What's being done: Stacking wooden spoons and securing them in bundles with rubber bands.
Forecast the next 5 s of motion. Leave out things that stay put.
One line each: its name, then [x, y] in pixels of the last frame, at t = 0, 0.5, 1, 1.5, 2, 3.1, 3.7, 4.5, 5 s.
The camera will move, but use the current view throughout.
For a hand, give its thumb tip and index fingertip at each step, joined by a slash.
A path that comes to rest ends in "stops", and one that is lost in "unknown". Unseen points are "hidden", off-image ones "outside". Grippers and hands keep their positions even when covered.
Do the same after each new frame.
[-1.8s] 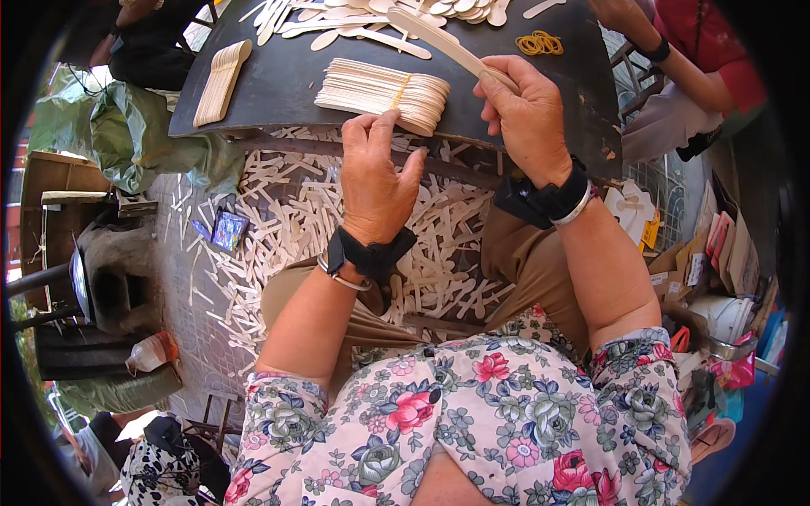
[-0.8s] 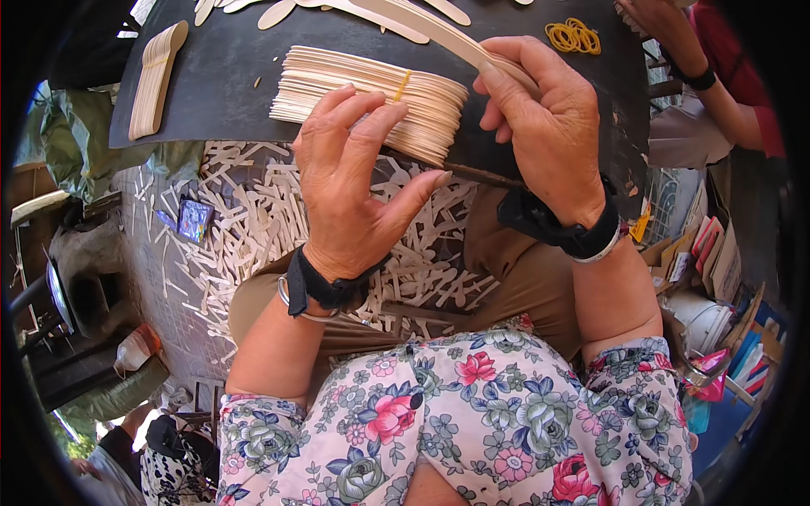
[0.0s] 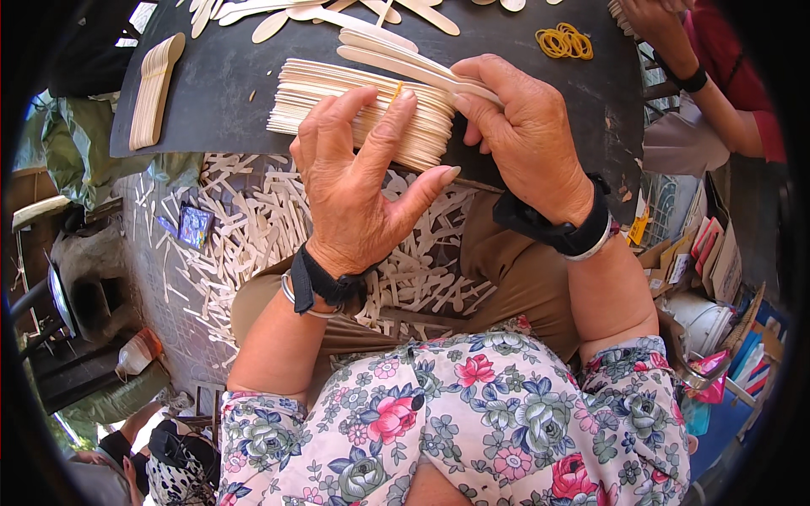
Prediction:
rubber-banded bundle of wooden spoons: [362, 109] [361, 108] [361, 110] [361, 110] [361, 115] [353, 116] [348, 115] [328, 98] [335, 90]
small bunch of loose wooden spoons: [415, 67] [411, 68] [404, 69] [403, 66] [405, 64] [398, 68] [418, 77] [458, 111] [456, 89]
left hand: [442, 175]/[411, 102] [430, 169]/[415, 103] [421, 173]/[411, 110] [422, 169]/[414, 104] [427, 167]/[427, 101] [434, 159]/[422, 106] [422, 156]/[416, 110] [404, 134]/[388, 94] [404, 122]/[389, 85]
right hand: [463, 99]/[464, 86] [463, 106]/[464, 88] [467, 108]/[454, 82] [468, 112]/[463, 92] [467, 108]/[464, 90] [444, 113]/[450, 100] [471, 108]/[471, 94] [502, 162]/[493, 148] [490, 126]/[480, 104]

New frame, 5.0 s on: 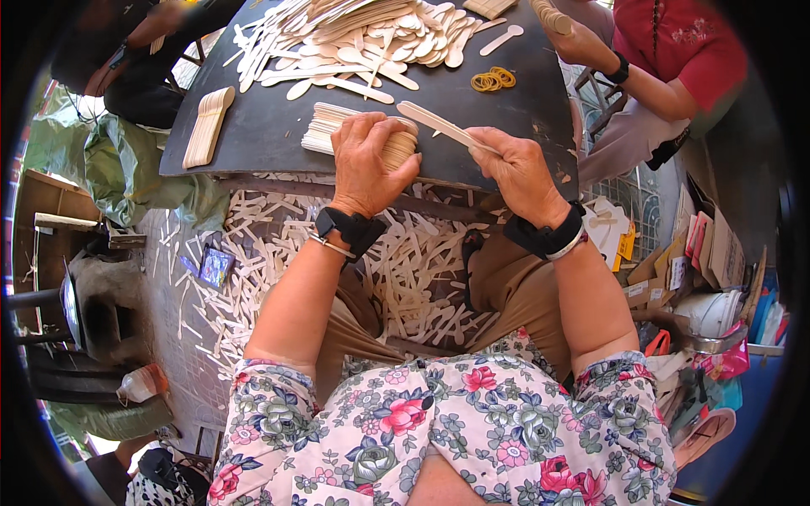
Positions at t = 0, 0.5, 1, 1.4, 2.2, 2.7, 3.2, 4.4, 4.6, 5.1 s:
rubber-banded bundle of wooden spoons: [361, 135] [361, 143] [362, 142] [362, 141] [364, 137] [366, 136] [379, 151] [382, 149] [382, 122] [372, 93]
small bunch of loose wooden spoons: [449, 129] [459, 144] [459, 144] [456, 146] [432, 140] hidden hidden hidden hidden hidden
right hand: [477, 153]/[468, 139] [495, 166]/[475, 149] [499, 159]/[481, 148] [493, 166]/[479, 146] [474, 161]/[455, 144] [433, 149]/[427, 138] [450, 145]/[449, 140] [412, 128]/[406, 120] [427, 112]/[411, 118] [408, 125]/[399, 108]

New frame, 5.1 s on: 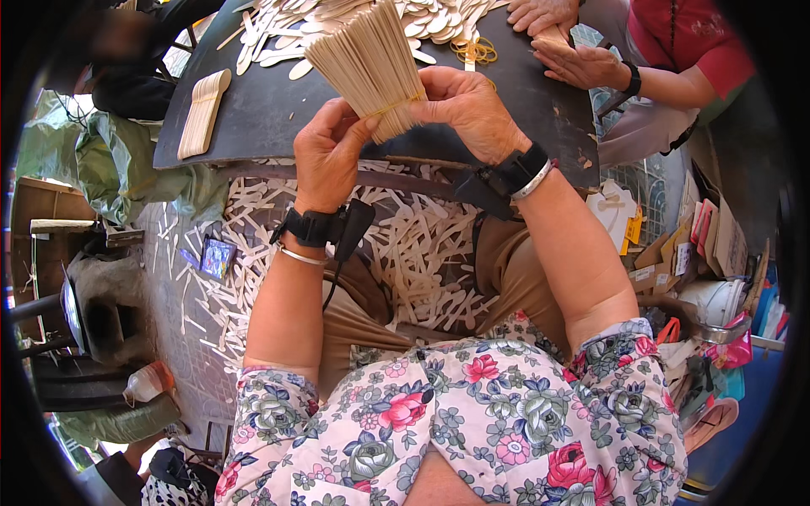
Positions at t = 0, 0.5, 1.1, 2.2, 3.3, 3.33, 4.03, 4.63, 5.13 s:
rubber-banded bundle of wooden spoons: [371, 73] [383, 78] [394, 90] [369, 108] [355, 118] [357, 120] [374, 98] [401, 64] [356, 75]
left hand: [376, 119]/[373, 103] [378, 121]/[378, 100] [380, 129]/[380, 106] [409, 121]/[400, 84] [289, 88]/[298, 78] [291, 89]/[301, 81] [372, 78]/[350, 38] [383, 109]/[381, 91] [351, 115]/[351, 101]
right hand: [410, 106]/[399, 88] [409, 119]/[396, 94] [409, 128]/[398, 102] [398, 145]/[384, 119] [416, 116]/[410, 96] [416, 113]/[412, 95] [408, 130]/[398, 110] [411, 117]/[402, 89] [380, 125]/[382, 96]

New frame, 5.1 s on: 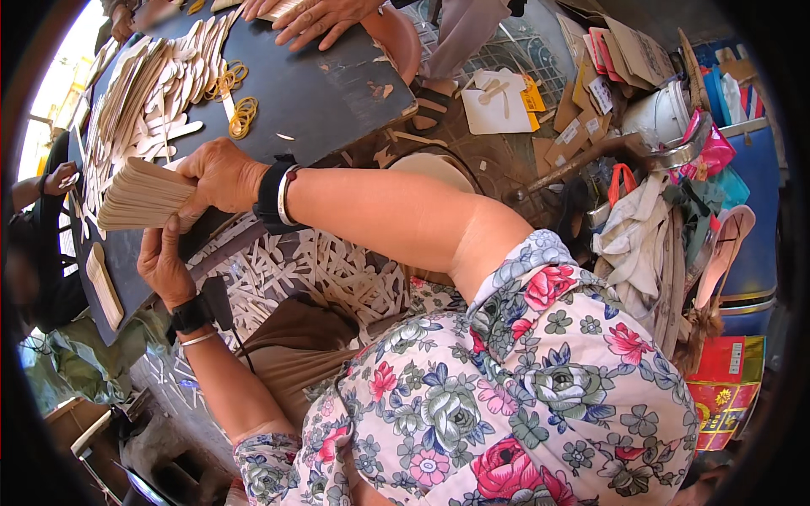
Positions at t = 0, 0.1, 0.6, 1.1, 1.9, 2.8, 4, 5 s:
rubber-banded bundle of wooden spoons: [149, 197] [148, 206] [158, 225] [161, 210] [141, 219] [141, 198] [137, 194] [129, 253]
rubber-banded bundle of wooden spoons: [227, 4] [227, 4] [227, 4] [227, 4] [227, 4] [227, 4] [164, 47] [170, 217]
left hand: [172, 226]/[167, 211] [169, 228]/[165, 214] [185, 237]/[177, 220] [190, 230]/[183, 212] [150, 235]/[160, 219] [161, 219]/[164, 211] [157, 215]/[161, 201] [145, 279]/[151, 245]
right hand: [187, 221]/[176, 196] [184, 224]/[178, 198] [188, 237]/[189, 213] [185, 227]/[176, 210] [183, 140]/[186, 124] outside [158, 50]/[160, 20] [172, 282]/[163, 219]

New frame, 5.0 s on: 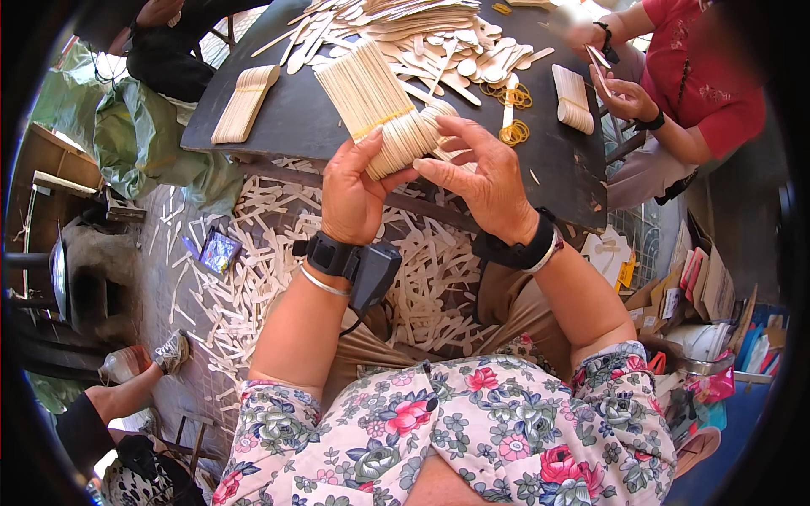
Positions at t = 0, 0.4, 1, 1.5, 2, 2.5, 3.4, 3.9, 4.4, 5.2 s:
rubber-banded bundle of wooden spoons: [376, 108] [422, 142] [404, 194] [405, 186] [395, 186] [412, 192] [405, 186] [401, 179] stops
rubber-banded bundle of wooden spoons: [443, 129] [443, 129] [443, 129] [464, 148] [458, 148] [497, 133] [493, 126] [467, 126] [460, 108] [428, 175]
left hand: [372, 137]/[392, 125] [402, 162]/[409, 144] [384, 197]/[410, 123] [409, 164]/[403, 116] [407, 165]/[394, 121] [421, 171]/[410, 129] [405, 168]/[395, 128] [406, 168]/[385, 119] [405, 170]/[384, 120] [421, 209]/[390, 124]
right hand: [425, 168]/[441, 126] [472, 151]/[447, 140] [443, 196]/[421, 192] [469, 168]/[477, 123] [495, 182]/[483, 128] [527, 154]/[527, 101] [507, 142]/[517, 80] [464, 144]/[508, 53] [441, 125]/[481, 48] [424, 218]/[420, 114]

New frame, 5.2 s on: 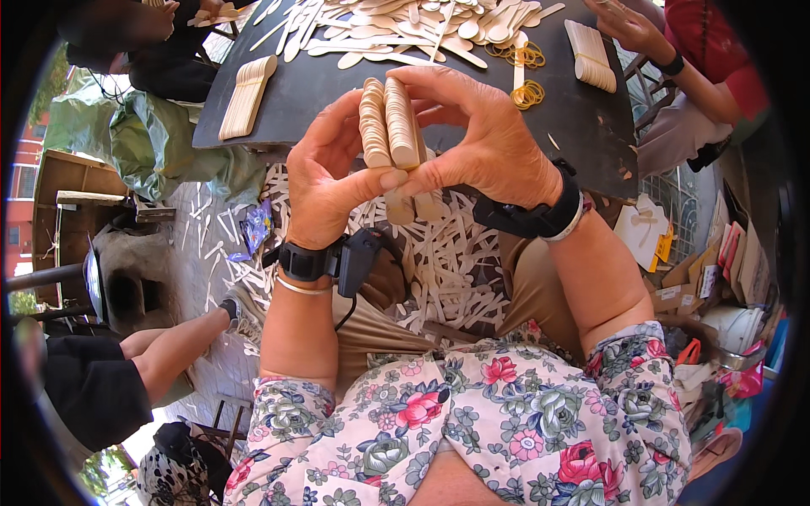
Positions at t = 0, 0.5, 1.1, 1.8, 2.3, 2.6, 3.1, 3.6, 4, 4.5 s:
rubber-banded bundle of wooden spoons: [381, 145] [384, 143] [382, 148] [386, 146] [385, 145] [387, 159] [383, 171] [383, 170] [380, 137] [377, 144]
rubber-banded bundle of wooden spoons: [409, 142] [408, 142] [410, 146] [416, 145] [414, 143] [415, 157] [414, 172] [411, 170] [440, 128] [565, 102]
left hand: [403, 179]/[368, 94] [415, 186]/[375, 95] [412, 218]/[367, 97] [413, 218]/[368, 93] [413, 216]/[369, 92] [409, 227]/[368, 103] [413, 246]/[374, 117] [412, 233]/[377, 112] [391, 179]/[355, 89] [310, 102]/[368, 86]
right hand: [409, 189]/[393, 78] [412, 197]/[397, 83] [412, 200]/[405, 84] [414, 196]/[411, 84] [417, 202]/[413, 85] [415, 202]/[413, 95] [412, 208]/[411, 115] [411, 206]/[406, 114] [422, 185]/[431, 74] [553, 117]/[562, 92]

